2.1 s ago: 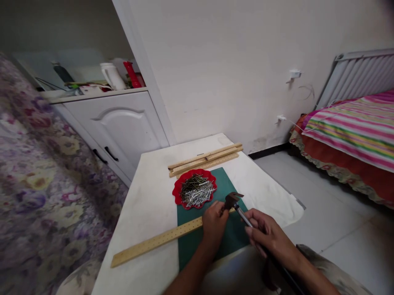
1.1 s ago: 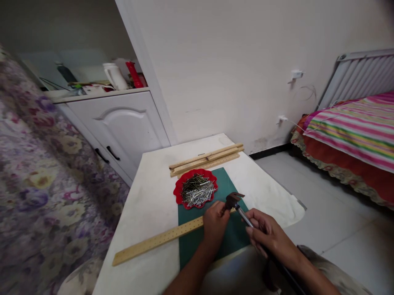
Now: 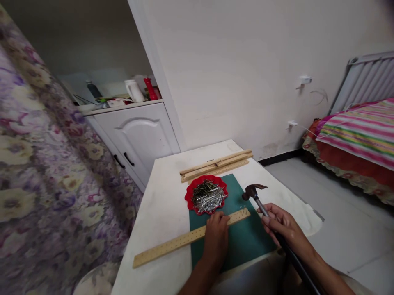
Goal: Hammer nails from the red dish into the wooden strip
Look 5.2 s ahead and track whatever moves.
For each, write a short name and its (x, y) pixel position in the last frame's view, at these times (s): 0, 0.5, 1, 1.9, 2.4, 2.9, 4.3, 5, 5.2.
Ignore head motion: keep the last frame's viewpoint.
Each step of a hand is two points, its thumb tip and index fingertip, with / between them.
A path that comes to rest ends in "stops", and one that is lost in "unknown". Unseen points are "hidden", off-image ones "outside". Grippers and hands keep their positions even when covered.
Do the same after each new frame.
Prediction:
claw hammer with black handle: (267, 216) (266, 216) (263, 214) (256, 223) (270, 218) (267, 219) (264, 219) (261, 218) (261, 217)
small metal nail: hidden (210, 197) (203, 197) (246, 228) (237, 208) (237, 207) (238, 209) stops
left hand: (226, 227)/(233, 221) (209, 200)/(210, 201) (204, 199)/(205, 201) (244, 230)/(249, 233) (236, 209)/(238, 210) (236, 208)/(240, 211) (237, 211)/(240, 211) (207, 199)/(210, 199) (209, 199)/(211, 201)
right hand: (264, 216)/(260, 213) (262, 215)/(259, 213) (257, 213)/(256, 209) (248, 222)/(249, 217) (263, 214)/(263, 211) (260, 217)/(259, 215) (261, 216)/(258, 216) (259, 217)/(256, 218) (257, 216)/(256, 218)

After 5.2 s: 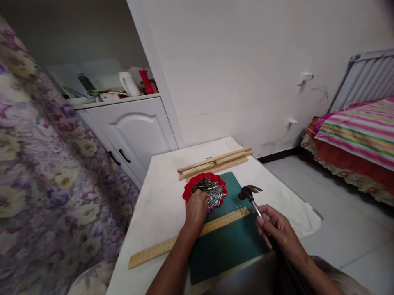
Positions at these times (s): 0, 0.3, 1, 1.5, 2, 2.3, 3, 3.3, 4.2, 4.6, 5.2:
claw hammer with black handle: (261, 217) (261, 218) (262, 222) (263, 223) (263, 223) (272, 218) (271, 223) (267, 228) (262, 231) (266, 228) (262, 232)
small metal nail: hidden (208, 194) (235, 213) (251, 222) (251, 222) (237, 212) (240, 210) (241, 211) (238, 214) (240, 212) (238, 216)
left hand: (208, 198)/(209, 200) (208, 199)/(208, 201) (232, 214)/(234, 218) (247, 227)/(248, 231) (246, 226)/(246, 224) (235, 215)/(237, 217) (238, 212)/(241, 215) (239, 211)/(241, 215) (237, 213)/(238, 220) (238, 212)/(240, 216) (236, 213)/(237, 220)
right hand: (258, 216)/(256, 217) (258, 216)/(256, 218) (253, 218)/(253, 212) (251, 221)/(254, 212) (254, 220)/(254, 212) (261, 214)/(260, 208) (262, 219)/(261, 214) (263, 227)/(263, 229) (258, 232)/(260, 234) (261, 227)/(260, 229) (257, 233)/(258, 236)

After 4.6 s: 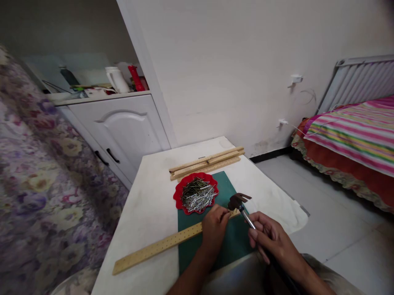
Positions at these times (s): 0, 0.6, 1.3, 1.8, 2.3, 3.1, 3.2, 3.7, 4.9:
claw hammer with black handle: (254, 228) (250, 232) (250, 219) (249, 219) (248, 217) (247, 217) (247, 217) (254, 216) (244, 229)
small metal nail: hidden hidden hidden hidden (209, 196) (234, 218) (235, 219) (221, 210) (223, 212)
left hand: (228, 213)/(230, 217) (227, 214)/(228, 221) (207, 199)/(208, 200) (209, 199)/(209, 200) (210, 197)/(212, 200) (233, 220)/(232, 219) (232, 220)/(232, 219) (219, 210)/(222, 213) (222, 212)/(224, 217)
right hand: (250, 227)/(249, 229) (245, 233)/(246, 236) (247, 219)/(246, 221) (245, 218)/(243, 219) (242, 217)/(241, 215) (239, 215)/(240, 209) (238, 215)/(239, 209) (247, 211)/(246, 206) (238, 230)/(240, 230)

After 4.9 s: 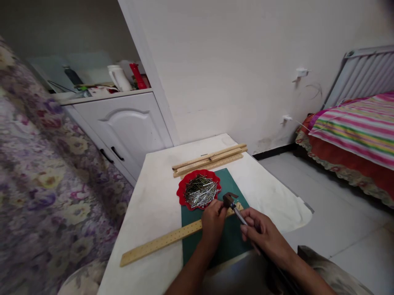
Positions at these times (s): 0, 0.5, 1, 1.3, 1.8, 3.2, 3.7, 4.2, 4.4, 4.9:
claw hammer with black handle: (247, 225) (246, 226) (252, 216) (251, 215) (250, 215) (253, 214) (254, 215) (255, 219) (252, 225) (252, 231)
small metal nail: hidden hidden hidden hidden (211, 186) (226, 208) (226, 210) (229, 210) stops
left hand: (224, 208)/(226, 213) (223, 209)/(226, 214) (223, 209)/(226, 210) (211, 195)/(214, 196) (211, 194)/(212, 196) (226, 211)/(227, 213) (225, 212)/(228, 215) (227, 211)/(229, 213) (227, 211)/(229, 215) (225, 212)/(228, 217)
right hand: (241, 226)/(242, 225) (241, 227)/(243, 228) (247, 215)/(245, 215) (246, 214)/(245, 214) (246, 215)/(245, 216) (246, 210)/(245, 206) (247, 211)/(247, 209) (248, 217)/(248, 216) (247, 227)/(248, 226) (246, 234)/(248, 234)

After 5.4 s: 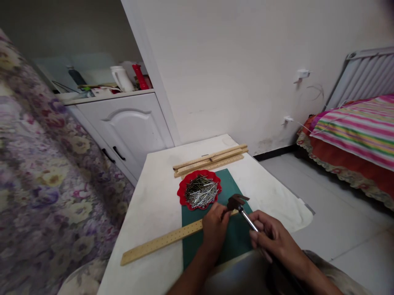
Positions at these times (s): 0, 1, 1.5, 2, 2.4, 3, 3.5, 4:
claw hammer with black handle: (255, 229) (255, 210) (251, 208) (252, 209) (252, 209) (249, 209) (246, 210) (246, 209)
wooden strip with rows of holes: (183, 232) (191, 232) stops
small metal nail: hidden hidden hidden hidden hidden hidden (202, 193) (216, 197)
left hand: (227, 213)/(230, 216) (218, 224)/(223, 220) (215, 190)/(216, 192) (214, 191)/(215, 196) (212, 191)/(213, 195) (209, 193)/(210, 196) (202, 198)/(204, 200) (210, 203)/(213, 205)
right hand: (249, 230)/(250, 231) (250, 210)/(248, 208) (246, 206)/(245, 206) (247, 207)/(247, 207) (247, 208)/(247, 207) (244, 208)/(245, 209) (239, 208)/(239, 207) (238, 206)/(239, 202)

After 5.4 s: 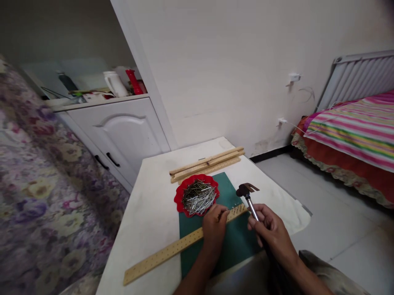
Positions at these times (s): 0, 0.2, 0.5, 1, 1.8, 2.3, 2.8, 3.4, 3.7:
claw hammer with black handle: (257, 220) (257, 220) (256, 223) (250, 230) (252, 228) (250, 234) (252, 226) (249, 223) (249, 223)
small metal nail: (228, 211) (228, 210) (229, 210) (228, 211) (229, 212) (228, 215) (224, 219) (228, 217) (228, 217)
left hand: (227, 212)/(230, 215) (227, 211)/(230, 214) (228, 211)/(230, 214) (227, 212)/(229, 216) (228, 213)/(230, 216) (227, 215)/(228, 220) (222, 218)/(225, 215) (202, 204)/(202, 205) (200, 202)/(201, 204)
right hand: (250, 217)/(249, 212) (250, 219)/(248, 214) (248, 222)/(248, 220) (243, 230)/(242, 228) (246, 229)/(245, 226) (243, 234)/(243, 232) (247, 224)/(244, 219) (245, 222)/(243, 221) (244, 223)/(243, 221)

